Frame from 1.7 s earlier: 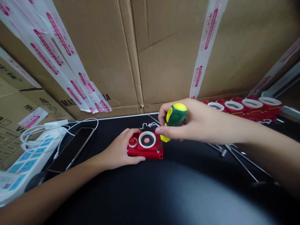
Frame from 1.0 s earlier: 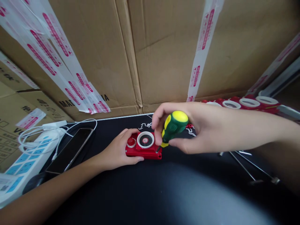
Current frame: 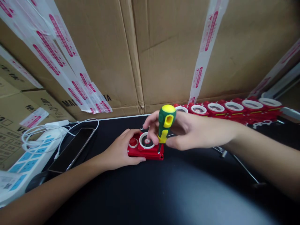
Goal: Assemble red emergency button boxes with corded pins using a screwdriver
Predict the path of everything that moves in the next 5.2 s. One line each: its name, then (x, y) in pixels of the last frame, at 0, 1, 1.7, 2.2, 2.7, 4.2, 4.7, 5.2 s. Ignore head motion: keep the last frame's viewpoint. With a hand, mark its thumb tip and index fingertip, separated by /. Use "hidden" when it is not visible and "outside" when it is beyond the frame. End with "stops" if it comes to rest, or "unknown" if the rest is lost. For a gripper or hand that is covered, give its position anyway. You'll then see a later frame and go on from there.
red emergency button box: (146, 147) (146, 146) (145, 146) (145, 144) (139, 161) (153, 171) (153, 171) (160, 169)
green and yellow screwdriver: (165, 126) (160, 123) (160, 145) (175, 122) (177, 137) (225, 149) (200, 137) (202, 134)
left hand: (144, 159)/(143, 134) (144, 159)/(142, 134) (143, 158)/(142, 133) (143, 156)/(141, 133) (138, 175)/(141, 139) unknown
right hand: (162, 147)/(149, 132) (162, 143)/(146, 127) (159, 153)/(167, 149) (169, 130)/(177, 130) (179, 139)/(175, 135) (193, 139)/(198, 148) (191, 124)/(192, 128) (202, 110)/(201, 108)

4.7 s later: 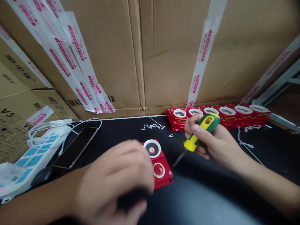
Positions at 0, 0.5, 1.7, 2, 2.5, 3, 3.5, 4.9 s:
red emergency button box: (157, 162) (160, 165) (158, 162) (158, 162) (157, 156) (157, 156) (156, 154) (157, 152)
green and yellow screwdriver: (197, 135) (198, 132) (199, 135) (194, 132) (188, 130) (182, 128) (176, 122) (174, 120)
left hand: (145, 195)/(159, 177) (145, 174)/(153, 142) (145, 175)/(148, 146) (146, 175)/(148, 147) (145, 169)/(146, 143) (146, 173)/(147, 143) (147, 170)/(147, 143) (147, 167)/(148, 141)
right hand: (189, 123)/(190, 128) (198, 112)/(198, 110) (195, 132)/(202, 118) (190, 127)/(193, 117) (160, 122)/(185, 145) (177, 110)/(185, 113) (157, 103)/(162, 107) (158, 109)/(184, 111)

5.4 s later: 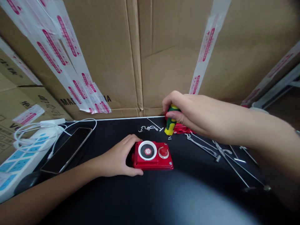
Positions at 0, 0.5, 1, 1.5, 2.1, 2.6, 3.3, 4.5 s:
green and yellow screwdriver: (171, 123) (175, 125) (171, 124) (172, 123) (172, 124) (173, 124) (178, 125) (179, 124)
right hand: (166, 114)/(167, 114) (169, 114)/(174, 115) (172, 120)/(167, 118) (161, 119)/(173, 114) (168, 127)/(168, 123) (173, 130)/(168, 122) (170, 135)/(171, 129) (169, 117)/(177, 114)

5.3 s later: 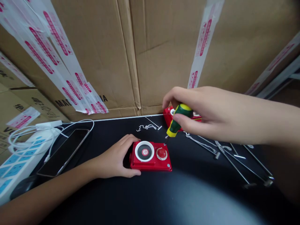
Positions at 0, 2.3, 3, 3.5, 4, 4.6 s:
green and yellow screwdriver: (177, 122) (177, 120) (183, 126) (171, 127) (176, 117) (177, 116)
right hand: (175, 121)/(168, 115) (172, 119)/(171, 116) (184, 130)/(179, 122) (165, 127)/(167, 122) (175, 102)/(174, 109) (173, 104)/(173, 111)

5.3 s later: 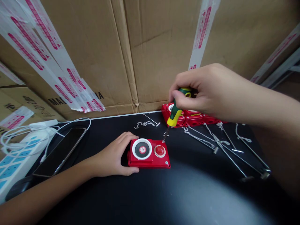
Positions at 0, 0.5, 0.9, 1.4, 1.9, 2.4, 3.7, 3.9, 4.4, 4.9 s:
green and yellow screwdriver: (176, 111) (176, 113) (179, 110) (172, 111) (181, 106) (173, 132) (176, 133) (180, 139) (173, 137) (172, 136)
right hand: (173, 97)/(174, 105) (172, 98)/(172, 107) (178, 92)/(178, 101) (168, 101)/(169, 108) (171, 88)/(178, 99) (164, 124)/(170, 130) (169, 130)/(175, 137) (169, 146)/(179, 148) (163, 160)/(166, 145) (167, 143)/(165, 139)

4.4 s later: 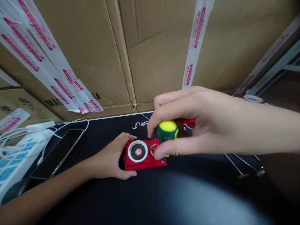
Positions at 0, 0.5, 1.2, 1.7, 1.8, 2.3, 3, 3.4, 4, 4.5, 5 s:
red emergency button box: (145, 155) (146, 154) (146, 154) (147, 155) (147, 155) (146, 155) (144, 146) stops
green and yellow screwdriver: (167, 136) (166, 135) (172, 137) (171, 158) (174, 161) (167, 142) (160, 123) (162, 123) (168, 126) (165, 122) hidden
left hand: (135, 174)/(138, 141) (136, 175)/(137, 141) (136, 174)/(138, 141) (135, 174)/(138, 142) (135, 174)/(138, 142) (135, 173)/(138, 142) (137, 163)/(133, 140) stops
right hand: (156, 160)/(160, 144) (161, 142)/(160, 139) (167, 113)/(181, 120) (157, 149)/(184, 156) (159, 159)/(183, 160) (147, 151)/(167, 136) (155, 130)/(153, 121) (154, 132)/(147, 119) (147, 127)/(177, 123) (159, 122)/(179, 120) unknown

